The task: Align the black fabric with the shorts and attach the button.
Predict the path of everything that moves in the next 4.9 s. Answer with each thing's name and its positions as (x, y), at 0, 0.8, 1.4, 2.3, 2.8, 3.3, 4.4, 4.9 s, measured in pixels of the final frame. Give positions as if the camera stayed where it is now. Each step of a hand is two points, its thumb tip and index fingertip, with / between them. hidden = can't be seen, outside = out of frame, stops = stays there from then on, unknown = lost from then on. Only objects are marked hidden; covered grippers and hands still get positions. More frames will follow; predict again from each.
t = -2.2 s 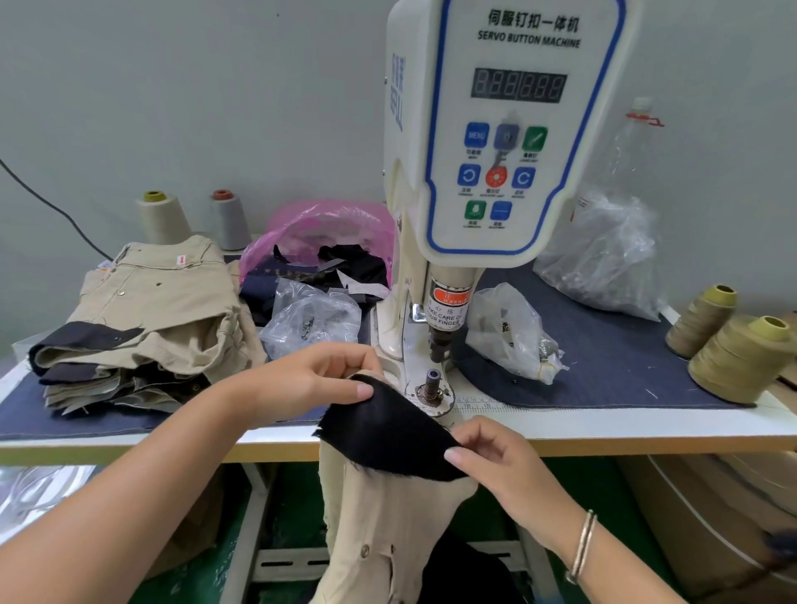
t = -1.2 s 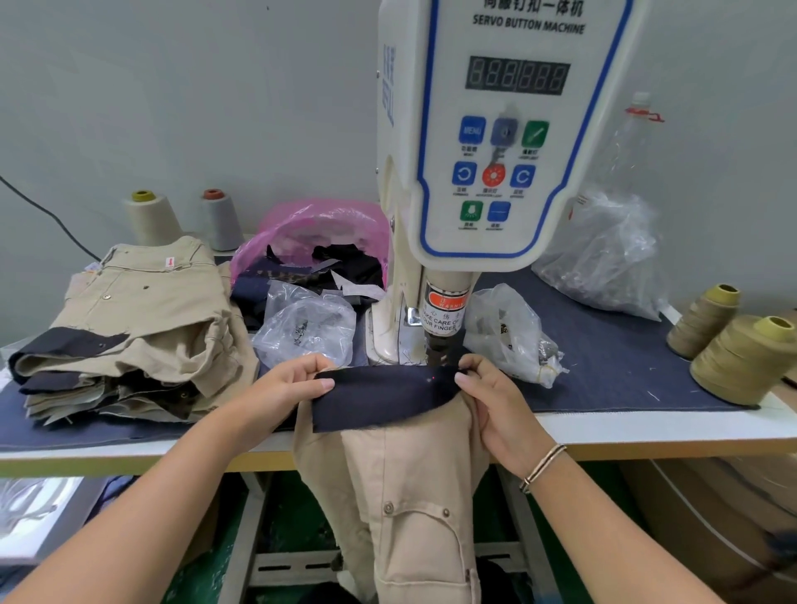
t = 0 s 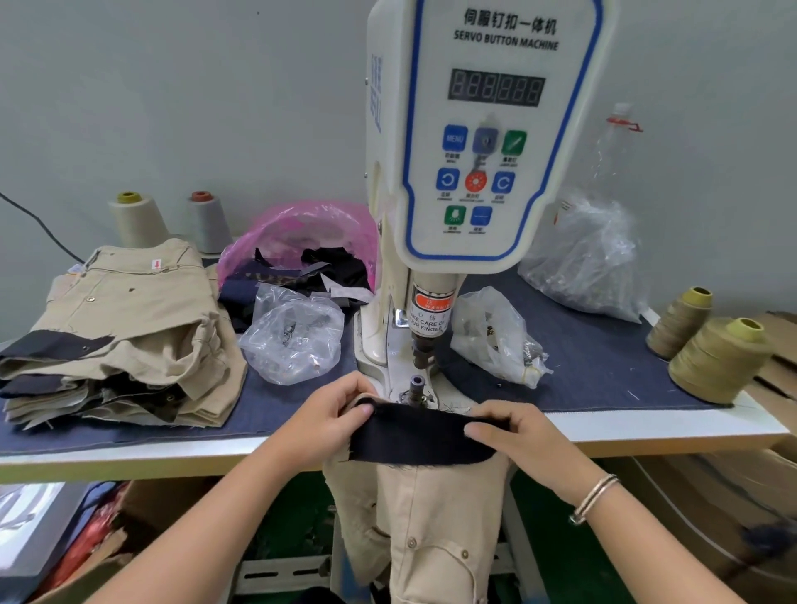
beige shorts with black fabric cuffs: (430, 504) (377, 505) (377, 510) (378, 511) (377, 514) (353, 532) (353, 520) (353, 516)
small metal button cap: hidden hidden (476, 341) (425, 367) (420, 370) hidden hidden hidden
left hand: (370, 407)/(376, 412) (369, 416)/(375, 419) (369, 417)/(376, 418) (368, 418)/(376, 419) (371, 417)/(377, 419) (363, 431)/(378, 424) (362, 427)/(371, 405) (358, 423)/(359, 430)
right hand: (460, 424)/(453, 426) (498, 332)/(495, 342) (469, 343)/(469, 344) (418, 372)/(420, 374) (416, 374)/(414, 376) (358, 411)/(345, 390) (306, 327)/(299, 322) (288, 322)/(289, 326)

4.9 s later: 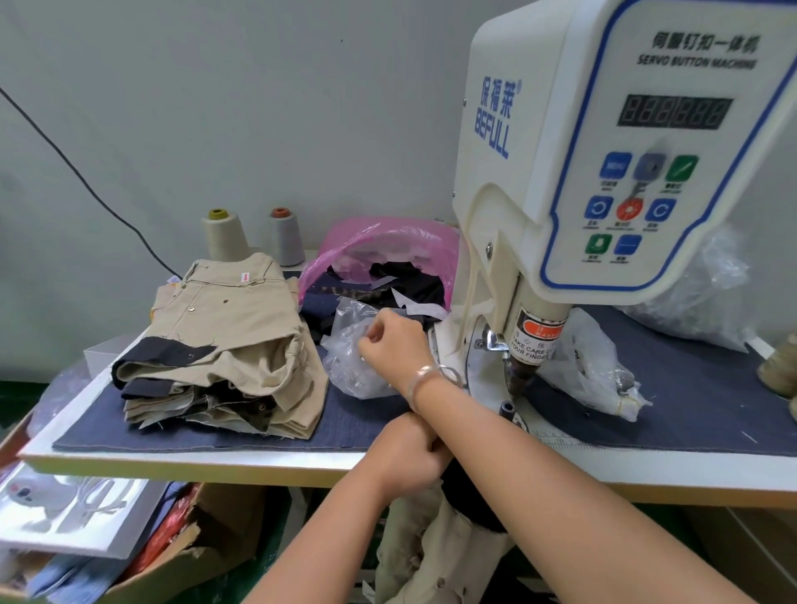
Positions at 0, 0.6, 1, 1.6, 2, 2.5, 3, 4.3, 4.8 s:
beige shorts with black fabric cuffs: (442, 545) (454, 544) (454, 547) (455, 545) (455, 548) (456, 548) (454, 552) (516, 506) (514, 501)
small metal button backing: hidden (503, 451) (525, 411) (526, 412) (521, 409) (504, 402) (508, 406) hidden hidden
left hand: (443, 446)/(446, 454) (450, 440)/(457, 443) (449, 438)/(458, 440) (448, 439)/(458, 440) (449, 439)/(460, 439) (451, 439)/(461, 440) (451, 443)/(463, 448) (490, 397)/(465, 413) (487, 396)/(466, 408)
right hand: (369, 338)/(370, 342) (509, 441)/(518, 426) (526, 405)/(526, 401) (525, 410)/(530, 399) (512, 415)/(522, 408) (497, 405)/(491, 399) (541, 433)/(524, 419) (544, 395)/(540, 399) (546, 393)/(541, 399)

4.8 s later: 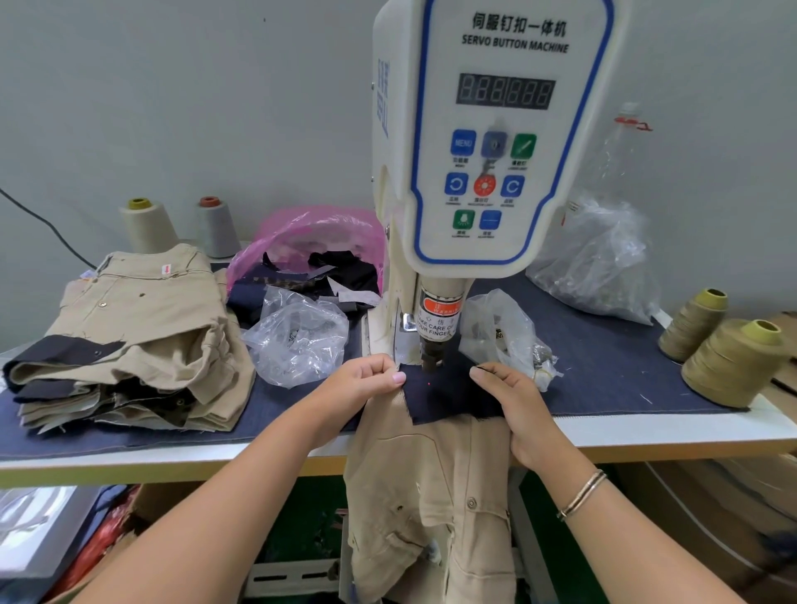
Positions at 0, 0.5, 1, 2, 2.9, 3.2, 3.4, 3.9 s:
beige shorts with black fabric cuffs: (432, 473) (433, 479) (390, 493) (417, 492) (506, 478) (566, 471) (592, 475) (524, 468)
left hand: (408, 376)/(386, 388) (406, 387)/(386, 398) (368, 375)/(360, 386) (309, 458)/(292, 436) (357, 453)/(362, 429) (379, 509)/(373, 461) (388, 511)/(395, 484) (342, 381)/(295, 401)
right hand: (466, 370)/(460, 376) (466, 381)/(459, 385) (450, 451)/(434, 442) (515, 359)/(479, 372) (464, 317)/(447, 335) (575, 287)/(572, 310) (618, 298)/(610, 310) (670, 382)/(648, 356)

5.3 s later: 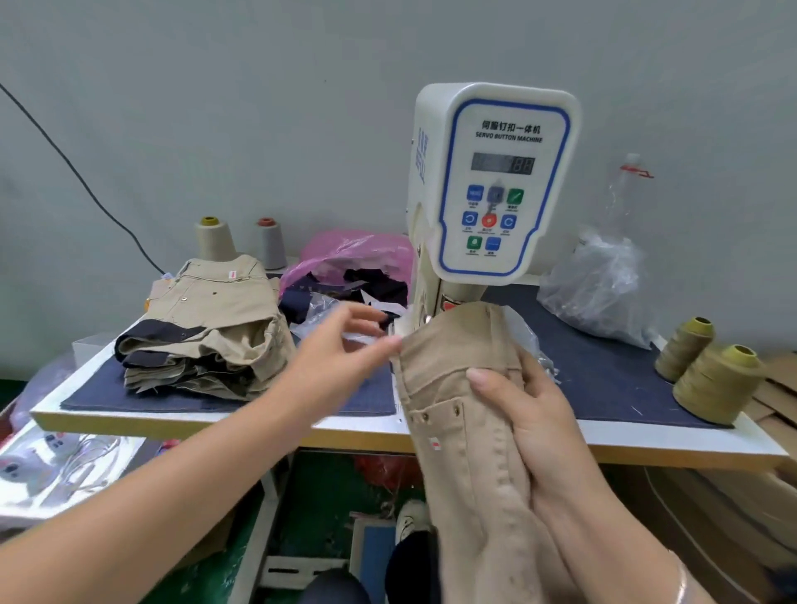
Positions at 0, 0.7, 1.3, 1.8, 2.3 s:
beige shorts with black fabric cuffs: (479, 461) (325, 427) (198, 296) (195, 322) (188, 330)
left hand: (411, 339)/(388, 314) (280, 292)/(305, 317) (159, 210)/(118, 185) (226, 326)/(222, 303) (259, 324)/(251, 325)
right hand: (461, 386)/(463, 340) (398, 384)/(380, 358) (255, 266)/(301, 252) (231, 347)/(234, 324) (316, 399)/(295, 347)

